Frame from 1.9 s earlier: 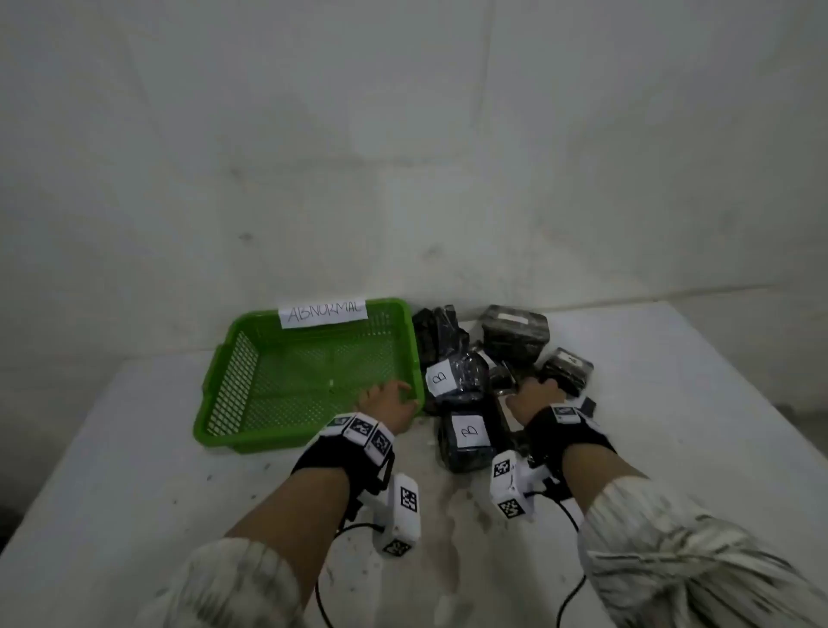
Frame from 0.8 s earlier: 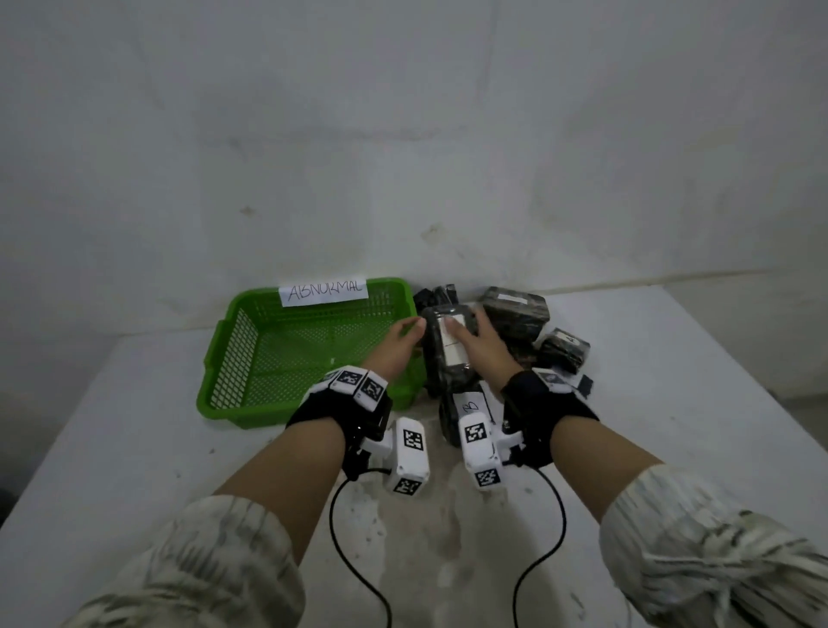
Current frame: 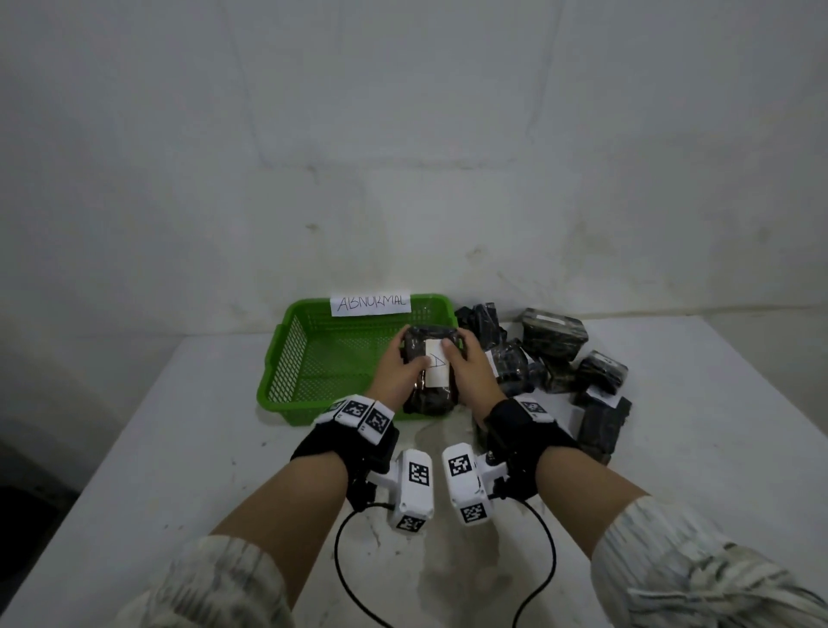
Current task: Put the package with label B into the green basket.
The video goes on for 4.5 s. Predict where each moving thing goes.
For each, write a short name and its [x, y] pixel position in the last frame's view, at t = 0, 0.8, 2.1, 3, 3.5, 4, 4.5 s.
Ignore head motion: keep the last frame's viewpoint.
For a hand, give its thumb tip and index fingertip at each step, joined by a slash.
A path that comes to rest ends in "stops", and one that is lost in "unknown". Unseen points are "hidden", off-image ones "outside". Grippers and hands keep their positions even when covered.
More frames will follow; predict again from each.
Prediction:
black wrapped package with faint A label: [432, 369] [414, 366] [422, 366] [415, 380] stops
left hand: [430, 359]/[412, 327] [406, 357]/[404, 341] [411, 366]/[406, 351] [400, 356]/[399, 356] [412, 352]/[408, 356] [415, 362]/[408, 349] [410, 374]/[401, 355]
right hand: [442, 340]/[445, 328] [418, 353]/[423, 333] [417, 378]/[421, 355] [428, 361]/[415, 368] [421, 347]/[424, 336] [418, 369]/[422, 346] [415, 392]/[420, 346]

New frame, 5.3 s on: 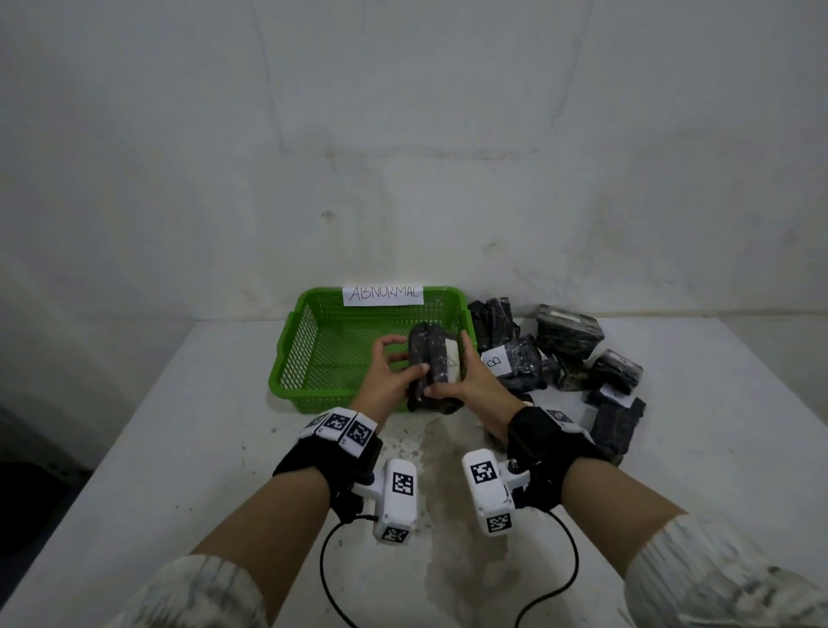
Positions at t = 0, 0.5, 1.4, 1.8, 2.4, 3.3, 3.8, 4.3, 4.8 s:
left hand: [424, 368]/[409, 342] [420, 348]/[436, 357] [436, 360]/[428, 340] [431, 367]/[424, 344] [422, 347]/[443, 356] [430, 353]/[445, 359] [426, 346]/[414, 341] [418, 351]/[434, 360] [419, 349]/[431, 362]
right hand: [424, 389]/[449, 333] [429, 357]/[449, 334] [434, 361]/[447, 330] [429, 377]/[449, 327] [432, 361]/[428, 348] [440, 361]/[428, 359] [469, 325]/[440, 373] [437, 357]/[433, 336] [430, 376]/[430, 340]

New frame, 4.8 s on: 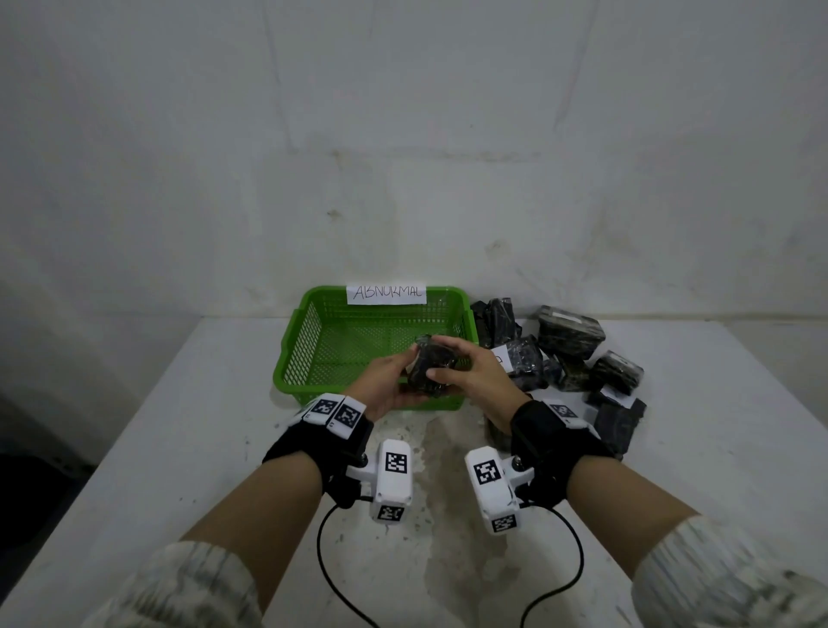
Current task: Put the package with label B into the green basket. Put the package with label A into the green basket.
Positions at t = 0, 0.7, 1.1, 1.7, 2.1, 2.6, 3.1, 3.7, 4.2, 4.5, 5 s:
black wrapped package with faint A label: [433, 365] [424, 355] [385, 323] [366, 318] [346, 320] stops
black wrapped package with bold A label: hidden hidden hidden hidden hidden hidden hidden [526, 346] [524, 345] [530, 338] [509, 320]
left hand: [418, 346]/[430, 359] [403, 350]/[394, 336] [381, 331]/[376, 336] [299, 314]/[292, 317] [310, 333]/[303, 349] [308, 318]/[286, 327] [433, 321]/[420, 323] [480, 359]/[475, 356] [477, 355]/[471, 350] [477, 355]/[470, 346] [482, 299]/[474, 303]
right hand: [429, 373]/[429, 338] [445, 341]/[441, 342] [384, 333]/[391, 333] [378, 314]/[383, 323] [357, 321]/[356, 325] [368, 307]/[370, 312] [507, 309]/[505, 315] [539, 353]/[542, 363] [536, 346]/[532, 349] [546, 325]/[549, 337] [513, 323]/[514, 311]

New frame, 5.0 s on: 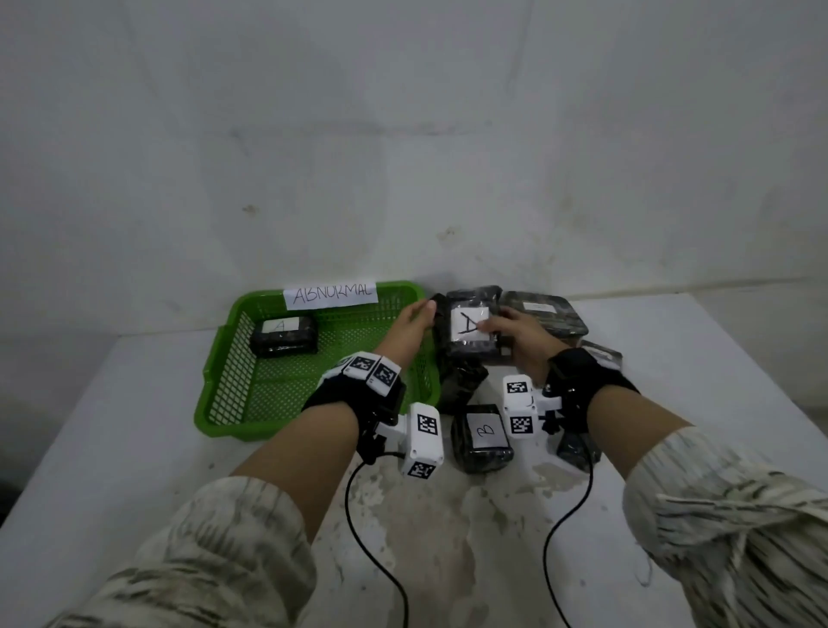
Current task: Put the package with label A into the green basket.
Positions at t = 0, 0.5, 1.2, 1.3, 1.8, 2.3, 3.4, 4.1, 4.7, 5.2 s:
black wrapped package with bold A label: [470, 324] [427, 344] [403, 338] [402, 339] [399, 334] [388, 348] [397, 335] [389, 355] stops
left hand: [437, 304]/[429, 305] [413, 324]/[412, 304] [392, 337]/[379, 304] [391, 343]/[376, 304] [374, 326]/[381, 326] [389, 328]/[395, 327] [384, 349]/[388, 329] [370, 349]/[370, 324] [389, 344]/[383, 324] [385, 345]/[379, 326]
right hand: [474, 327]/[475, 310] [429, 303]/[408, 319] [399, 340]/[392, 329] [399, 343]/[392, 330] [415, 307]/[398, 311] [398, 315]/[399, 317] [394, 346]/[401, 327] [396, 323]/[402, 336] [394, 321]/[398, 319] [384, 354]/[391, 319]

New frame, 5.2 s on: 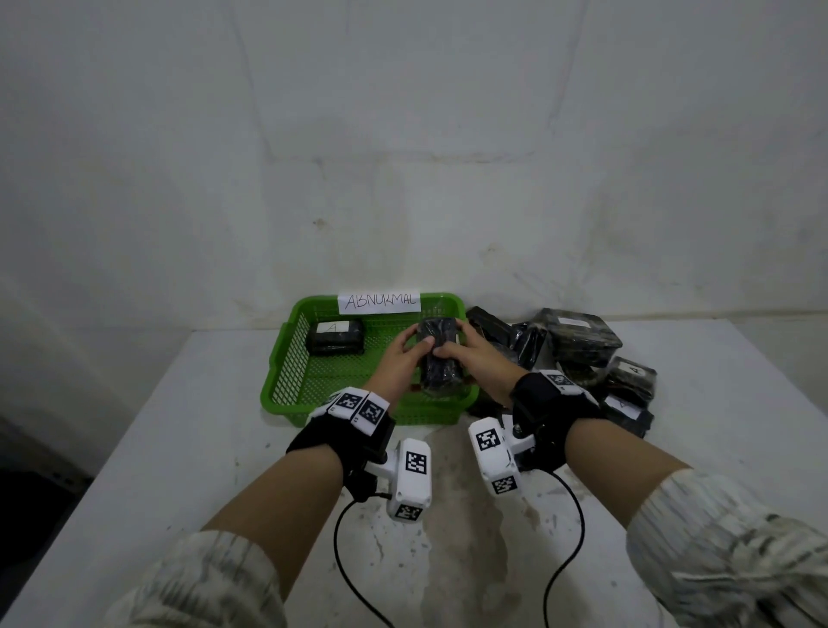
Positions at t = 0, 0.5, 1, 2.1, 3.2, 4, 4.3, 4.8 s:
black wrapped package with bold A label: [440, 352] [436, 354] [421, 358] [432, 361] [421, 345] [432, 349] [433, 356] [429, 348]
left hand: [433, 340]/[426, 325] [431, 354]/[417, 320] [424, 335]/[416, 340] [420, 325]/[427, 329] [416, 349]/[412, 324] [420, 330]/[438, 348] [424, 339]/[435, 350] [422, 339]/[434, 352]
right hand: [431, 347]/[437, 320] [426, 375]/[447, 316] [453, 347]/[438, 334] [433, 326]/[433, 323] [407, 357]/[434, 317] [428, 333]/[428, 324] [428, 336]/[435, 333] [427, 345]/[434, 334]

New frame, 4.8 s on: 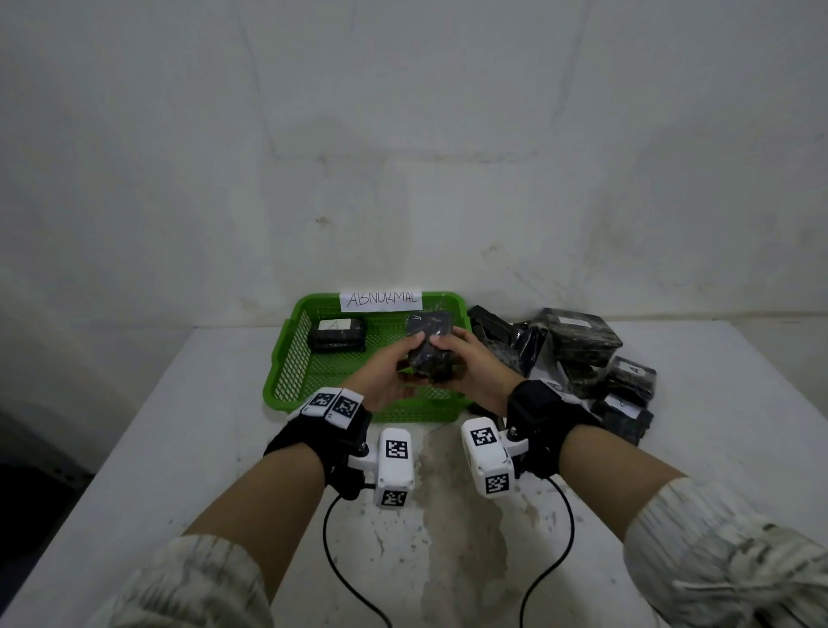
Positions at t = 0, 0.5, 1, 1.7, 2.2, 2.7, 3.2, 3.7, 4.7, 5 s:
black wrapped package with bold A label: [431, 344] [443, 343] [415, 346] [438, 355] [427, 358] [436, 349] [442, 366] [416, 344] [389, 326] [386, 331]
left hand: [424, 335]/[436, 349] [445, 349]/[420, 318] [402, 322]/[415, 327] [433, 345]/[431, 333] [421, 338]/[422, 337] [421, 347]/[424, 333] [430, 350]/[436, 323] [384, 331]/[402, 351] [294, 317]/[272, 330] [292, 345]/[293, 349]
right hand: [429, 341]/[436, 331] [448, 316]/[428, 335] [435, 330]/[443, 319] [434, 337]/[426, 333] [432, 344]/[421, 342] [432, 347]/[423, 341] [448, 321]/[421, 342] [421, 344]/[421, 344] [388, 325]/[399, 332] [384, 329]/[396, 336]

